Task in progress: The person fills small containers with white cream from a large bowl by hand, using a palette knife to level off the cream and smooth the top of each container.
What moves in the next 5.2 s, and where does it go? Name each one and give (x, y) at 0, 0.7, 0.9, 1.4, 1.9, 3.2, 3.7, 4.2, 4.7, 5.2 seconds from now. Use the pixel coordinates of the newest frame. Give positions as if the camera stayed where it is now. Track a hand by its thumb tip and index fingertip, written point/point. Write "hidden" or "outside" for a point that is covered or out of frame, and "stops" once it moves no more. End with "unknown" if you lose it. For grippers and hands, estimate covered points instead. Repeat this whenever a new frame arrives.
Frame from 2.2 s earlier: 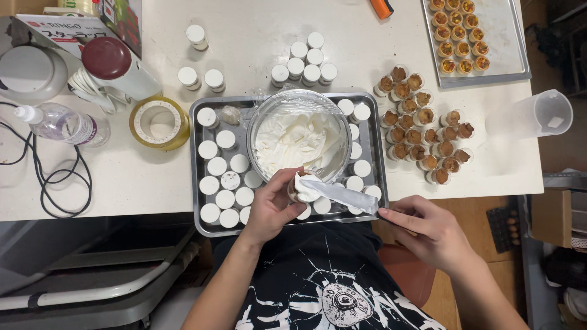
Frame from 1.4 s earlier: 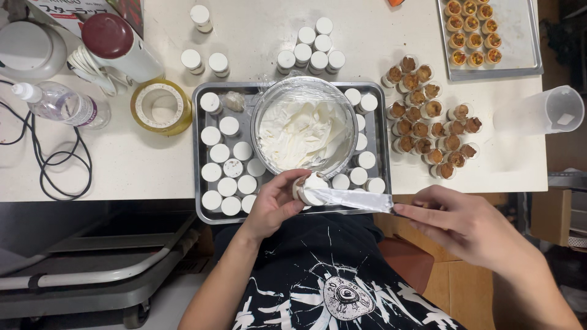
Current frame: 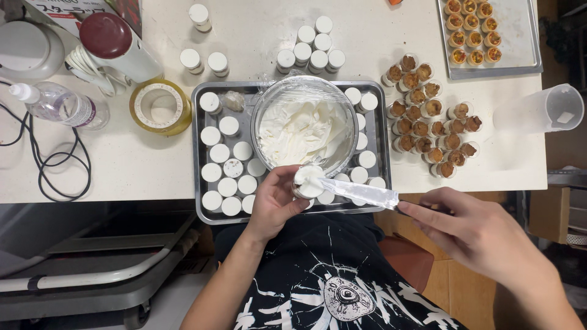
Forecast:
black-handled knife: (385, 199) (371, 216) (389, 217) (363, 194) (348, 192) (331, 138) (326, 166) (344, 184) (357, 194) (366, 195)
small clear dessert cup: (308, 182) (304, 184) (293, 181) (304, 180) (283, 168) (269, 175) (262, 168) (302, 165) (293, 159) (304, 171)
left hand: (308, 204)/(302, 170) (305, 204)/(295, 172) (297, 201)/(284, 170) (306, 202)/(292, 170) (290, 188)/(278, 165) (278, 193)/(259, 170) (272, 185)/(251, 164) (308, 184)/(292, 155) (301, 177)/(284, 150) (310, 188)/(298, 155)
right hand: (423, 231)/(397, 200) (406, 224)/(384, 215) (424, 225)/(402, 214) (388, 220)/(381, 195) (371, 221)/(362, 202) (343, 143)/(337, 136) (343, 177)/(331, 167) (361, 215)/(362, 194) (382, 222)/(378, 204) (400, 225)/(389, 201)

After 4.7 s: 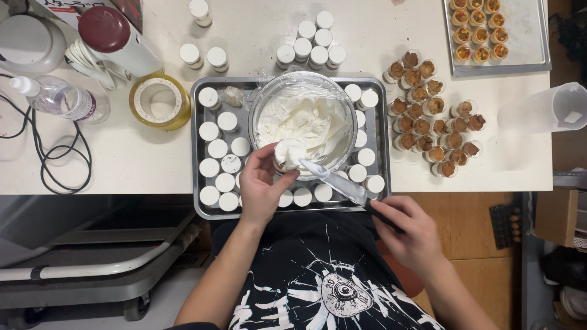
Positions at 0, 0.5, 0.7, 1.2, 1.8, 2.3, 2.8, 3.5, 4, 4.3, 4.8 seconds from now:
black-handled knife: (352, 192) (361, 193) (366, 196) (370, 192) (367, 189) (332, 149) (336, 158) (355, 189) (344, 186) (346, 193) (335, 208)
small clear dessert cup: (289, 156) (300, 167) (304, 170) (306, 173) (295, 169) (270, 157) (267, 154) (297, 162) (298, 168) (300, 167) (304, 166)
left hand: (297, 174)/(281, 147) (305, 185)/(293, 152) (307, 188)/(298, 154) (309, 191)/(301, 158) (299, 191)/(291, 158) (280, 173)/(264, 150) (276, 171)/(259, 149) (302, 183)/(292, 153) stops
right hand: (377, 221)/(373, 202) (395, 223)/(384, 199) (399, 226)/(387, 202) (400, 220)/(390, 199) (399, 220)/(388, 197) (342, 159)/(337, 146) (353, 177)/(344, 166) (379, 218)/(379, 203) (369, 221)/(365, 199) (367, 226)/(363, 203) (365, 240)/(359, 218)

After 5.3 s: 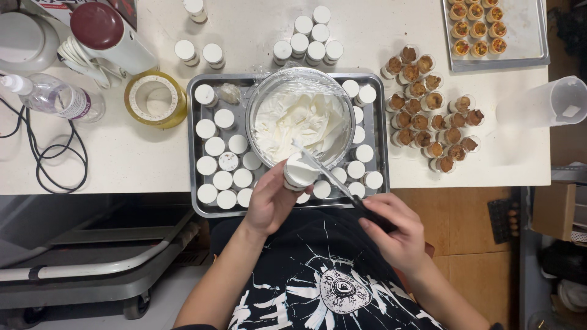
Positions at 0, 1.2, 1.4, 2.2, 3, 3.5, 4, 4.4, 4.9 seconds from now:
black-handled knife: (346, 191) (337, 206) (329, 199) (333, 218) (322, 191) (324, 186) (335, 170) (370, 203) (334, 193)
small clear dessert cup: (300, 172) (280, 180) (281, 180) (278, 187) (288, 172) (289, 175) (273, 165) (273, 160) (288, 166)
left hand: (278, 173)/(301, 157) (263, 163)/(287, 173) (273, 162)/(291, 182) (270, 165)/(284, 184) (269, 161)/(292, 161) (271, 158)/(295, 165) (254, 157)/(277, 159) (255, 153)/(276, 154) (267, 158)/(285, 151)
right hand: (363, 222)/(365, 203) (360, 233)/(351, 215) (353, 223)/(348, 208) (363, 239)/(351, 224) (346, 218)/(340, 202) (347, 216)/(343, 198) (350, 195)/(347, 179) (383, 236)/(382, 218) (350, 222)/(348, 200)

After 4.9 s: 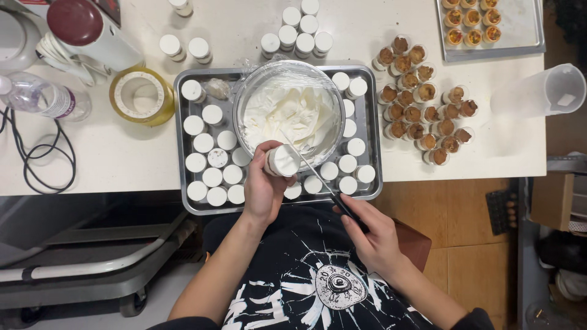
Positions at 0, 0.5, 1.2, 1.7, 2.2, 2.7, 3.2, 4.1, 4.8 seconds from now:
black-handled knife: (328, 188) (317, 199) (365, 199) (327, 180) (338, 187) (329, 185) (335, 169) (363, 180) (394, 163)
small clear dessert cup: (282, 161) (276, 158) (263, 144) (285, 156) (284, 167) (284, 165) (272, 153) (320, 182) (370, 191)
left hand: (260, 153)/(279, 146) (253, 154)/(270, 145) (245, 158)/(256, 137) (286, 178)/(274, 144) (280, 188)/(277, 152) (281, 189)/(278, 152) (280, 176)/(262, 146) (319, 200)/(308, 158) (354, 217)/(352, 172)
right hand: (345, 217)/(342, 194) (345, 231)/(334, 207) (388, 230)/(379, 210) (352, 213)/(338, 185) (368, 213)/(347, 188) (351, 221)/(345, 193) (346, 195)/(343, 172) (364, 212)/(355, 205) (363, 212)/(376, 181)

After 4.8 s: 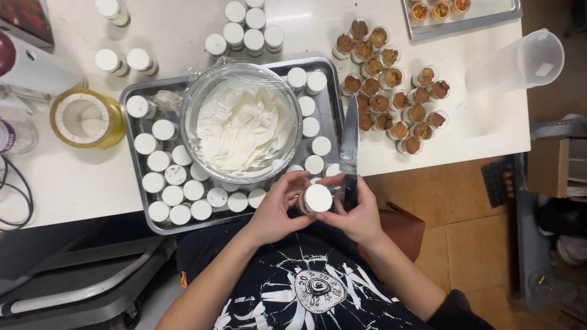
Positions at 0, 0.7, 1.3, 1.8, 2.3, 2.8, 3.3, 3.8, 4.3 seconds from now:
black-handled knife: (349, 160) (361, 99) (449, 119) (452, 146) (361, 175) (321, 110) (318, 143) (298, 155) (302, 187)
small clear dessert cup: (316, 199) (339, 124) (332, 121) stops
small clear dessert cup: (410, 146) (410, 146) (417, 146) (416, 156) (315, 215) (252, 190) (230, 192) (224, 192) (242, 177)
left hand: (314, 221)/(308, 173) (298, 206)/(288, 174) (293, 199)/(287, 173) (299, 200)/(295, 174) (322, 240)/(320, 200) (268, 205)/(249, 176) (247, 207)/(228, 176) (241, 207)/(223, 177) (257, 191)/(238, 163)
right hand: (321, 215)/(333, 182) (332, 133)/(348, 116) (406, 139)/(423, 135) (406, 150)/(427, 154) (339, 214)/(341, 200) (342, 131)/(343, 124) (333, 150)/(329, 136) (315, 153)/(309, 153) (322, 209)/(315, 191)

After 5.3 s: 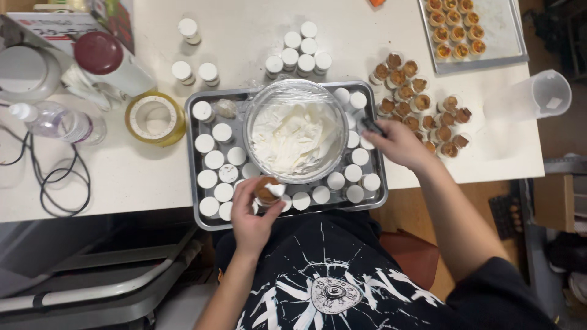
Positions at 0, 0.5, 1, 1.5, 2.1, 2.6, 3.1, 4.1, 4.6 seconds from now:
black-handled knife: (363, 121) (408, 150) (407, 152) (384, 143) (325, 148) (308, 169) (343, 181) (361, 199) (369, 194)
small clear dessert cup: (268, 192) (247, 188) (252, 187) (268, 189) (272, 190) (252, 184) (303, 171) (298, 173) (303, 181)
left hand: (286, 203)/(267, 180) (266, 198)/(243, 176) (268, 197)/(247, 176) (282, 201)/(261, 178) (287, 203)/(267, 179) (270, 195)/(249, 172) (316, 186)/(298, 158) (309, 191)/(291, 158) (311, 202)/(299, 162)
right hand: (365, 138)/(366, 140) (389, 165)/(384, 161) (389, 169)/(380, 167) (391, 158)/(390, 157) (337, 151)/(329, 146) (328, 174)/(315, 167) (356, 206)/(357, 186) (389, 218)/(380, 198) (402, 218)/(386, 195)

